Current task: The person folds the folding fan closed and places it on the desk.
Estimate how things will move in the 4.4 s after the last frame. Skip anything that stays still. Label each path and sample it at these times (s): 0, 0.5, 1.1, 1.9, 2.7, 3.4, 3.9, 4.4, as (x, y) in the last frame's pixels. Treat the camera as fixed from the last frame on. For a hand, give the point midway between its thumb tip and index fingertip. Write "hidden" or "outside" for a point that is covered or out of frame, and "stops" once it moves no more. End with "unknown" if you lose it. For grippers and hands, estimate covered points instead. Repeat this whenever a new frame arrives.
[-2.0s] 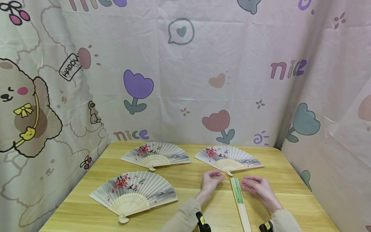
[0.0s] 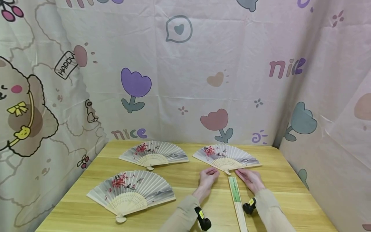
white folding fan with red blossoms: (226, 157) (226, 157) (226, 157) (225, 156) (221, 153) (220, 152) (217, 151) (213, 152)
left hand: (215, 173) (215, 171) (215, 169) (212, 167) (208, 164) (207, 163) (203, 163) (198, 165)
right hand: (236, 171) (236, 169) (235, 169) (235, 169) (232, 167) (231, 166) (228, 166) (222, 169)

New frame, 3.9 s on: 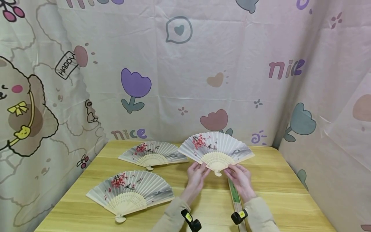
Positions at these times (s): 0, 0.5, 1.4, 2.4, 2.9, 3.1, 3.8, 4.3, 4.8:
white folding fan with red blossoms: (216, 151) (212, 153) (207, 155) (203, 161) (204, 162) (203, 165) (203, 166) (202, 168) (202, 170)
left hand: (202, 163) (197, 165) (193, 169) (189, 172) stops
right hand: (227, 167) (221, 169) (215, 173) (212, 179) (211, 179) (210, 179) stops

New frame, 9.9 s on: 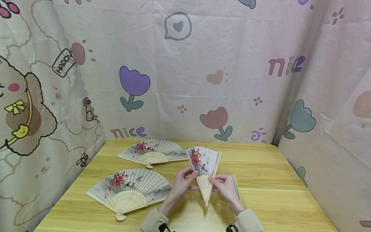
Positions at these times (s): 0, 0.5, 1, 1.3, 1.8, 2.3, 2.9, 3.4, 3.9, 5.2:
white folding fan with red blossoms: (204, 175) (204, 175) (204, 176) (203, 176) (203, 176) (203, 177) (202, 179) (202, 180) (202, 181) (201, 185)
right hand: (206, 180) (204, 180) (204, 182) (204, 182) (203, 184) (201, 185) (200, 188) (199, 188) (198, 189) (198, 195)

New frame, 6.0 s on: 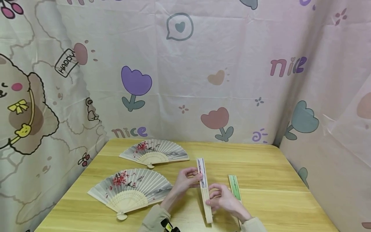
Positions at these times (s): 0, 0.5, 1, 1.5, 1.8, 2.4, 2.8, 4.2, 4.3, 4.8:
white folding fan with red blossoms: (204, 188) (210, 190) (216, 192) (218, 195) (219, 197) stops
left hand: (199, 176) (203, 173) (209, 172) (212, 175) (213, 177) (212, 178) (211, 179) (208, 180) (208, 180) (204, 178)
right hand: (203, 200) (209, 202) (216, 206) (218, 208) (219, 208) (219, 208) (218, 208) (218, 205) (218, 205) (216, 201)

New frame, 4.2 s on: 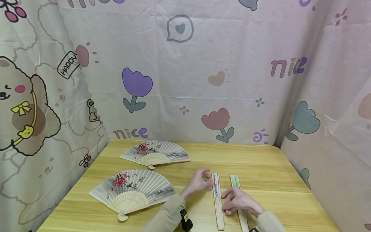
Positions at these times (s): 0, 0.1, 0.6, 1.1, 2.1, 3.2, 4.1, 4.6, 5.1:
left hand: (209, 181) (209, 181) (205, 179) (198, 176) (158, 172) (131, 175) (109, 174) (95, 180) (95, 187)
right hand: (219, 206) (219, 206) (217, 202) (213, 197) (183, 200) (172, 198) (169, 198) stops

